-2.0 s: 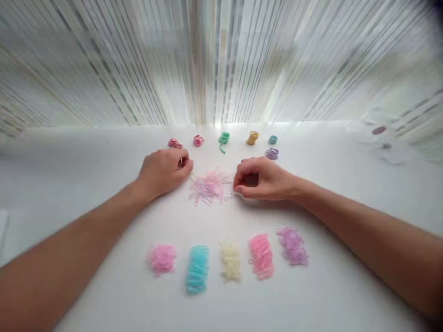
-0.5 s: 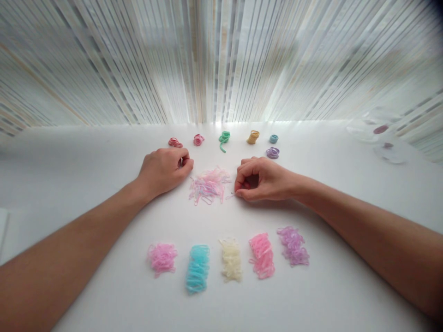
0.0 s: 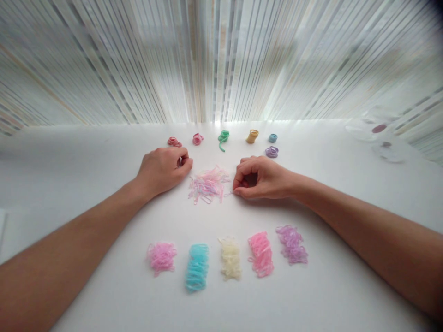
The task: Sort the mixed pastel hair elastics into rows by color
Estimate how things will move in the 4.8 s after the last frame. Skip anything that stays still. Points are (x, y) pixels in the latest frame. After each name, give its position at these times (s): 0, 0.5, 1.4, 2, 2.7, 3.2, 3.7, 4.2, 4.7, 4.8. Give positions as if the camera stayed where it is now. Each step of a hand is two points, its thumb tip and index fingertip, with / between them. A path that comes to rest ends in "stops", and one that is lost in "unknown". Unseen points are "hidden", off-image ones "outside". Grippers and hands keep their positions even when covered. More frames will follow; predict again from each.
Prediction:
small lilac hair elastic: (229, 193) (229, 191) (257, 182) (285, 220) (284, 225) (283, 225) (283, 224) (282, 223) (280, 219) (280, 219)
right hand: (238, 192)/(236, 193) (238, 191)/(236, 192) (267, 184)/(267, 185) (292, 220)/(294, 218) (293, 224)/(293, 226) (294, 224)/(293, 225) (293, 224)/(292, 224) (295, 219)/(290, 221) (290, 212)/(291, 214) (290, 212)/(288, 214)

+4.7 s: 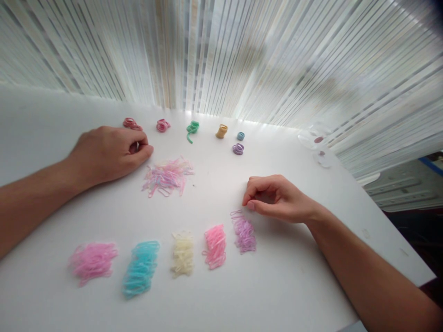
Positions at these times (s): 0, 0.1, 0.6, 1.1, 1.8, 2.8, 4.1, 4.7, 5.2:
left hand: (147, 149)/(136, 155) (147, 149)/(136, 155) (147, 148)/(135, 155) (147, 149)/(137, 156) (148, 150)/(140, 154) (148, 149)/(138, 154) (149, 152)/(143, 160) (153, 154)/(151, 161) (149, 157)/(161, 156)
right hand: (246, 207)/(247, 209) (246, 206)/(245, 209) (250, 213)/(241, 218) (246, 206)/(241, 207) (244, 187)/(245, 193) (244, 188)/(245, 195) (241, 175)/(244, 181) unknown

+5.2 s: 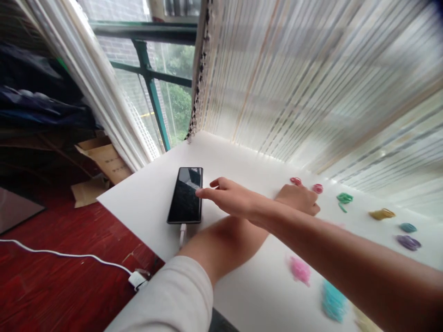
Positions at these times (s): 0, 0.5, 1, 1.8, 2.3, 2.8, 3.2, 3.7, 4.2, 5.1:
right hand: (193, 192)/(206, 192) (179, 217)/(201, 216) (178, 218)/(200, 218) (205, 187)/(212, 200) unknown

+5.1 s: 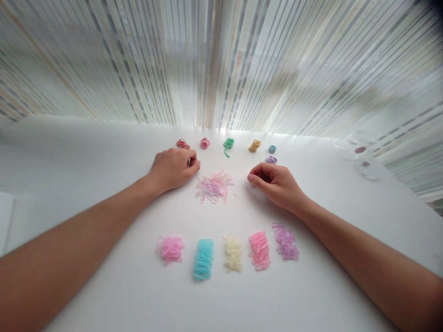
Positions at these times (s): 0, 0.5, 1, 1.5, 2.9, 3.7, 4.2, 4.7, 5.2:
small lilac hair elastic: hidden (212, 202) (210, 203) (222, 211) (266, 201) (286, 222) (282, 222) stops
right hand: (248, 178)/(250, 182) (222, 206)/(219, 207) (217, 205)/(214, 206) (231, 212)/(230, 218) (272, 205)/(271, 207) (294, 222)/(291, 225) (291, 225)/(287, 227) stops

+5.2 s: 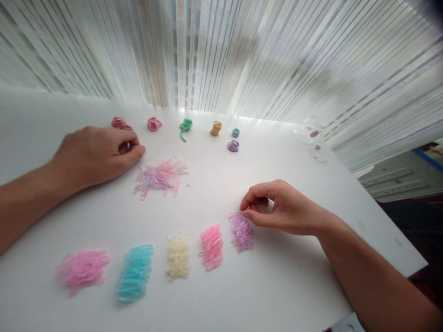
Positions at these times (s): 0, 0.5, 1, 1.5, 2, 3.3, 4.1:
right hand: (248, 216)/(244, 218) (246, 205)/(246, 211) (244, 200)/(248, 206) (239, 182)/(243, 188) (195, 152)/(196, 157) (186, 167)/(187, 169) (201, 166)/(195, 168)

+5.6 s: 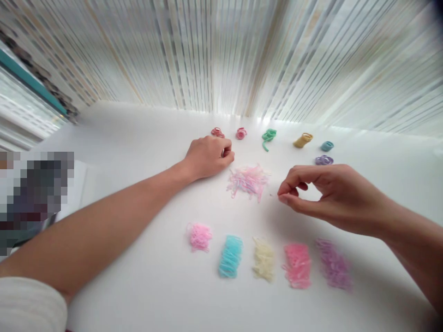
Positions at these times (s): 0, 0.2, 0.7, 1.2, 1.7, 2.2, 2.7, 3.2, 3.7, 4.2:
small pink hair elastic: (276, 196) (267, 213) (237, 235) (201, 239) (198, 239) hidden hidden hidden hidden hidden
small pale translucent hair elastic: hidden hidden hidden hidden hidden hidden hidden (266, 173) (274, 171) (272, 194)
right hand: (279, 198)/(285, 204) (275, 213)/(276, 220) (245, 231)/(243, 245) (212, 240)/(204, 251) (210, 237)/(205, 248) (293, 178)/(302, 183) (285, 170)/(282, 171) (270, 173)/(269, 174) (278, 170)/(280, 173) (281, 195)/(281, 198)

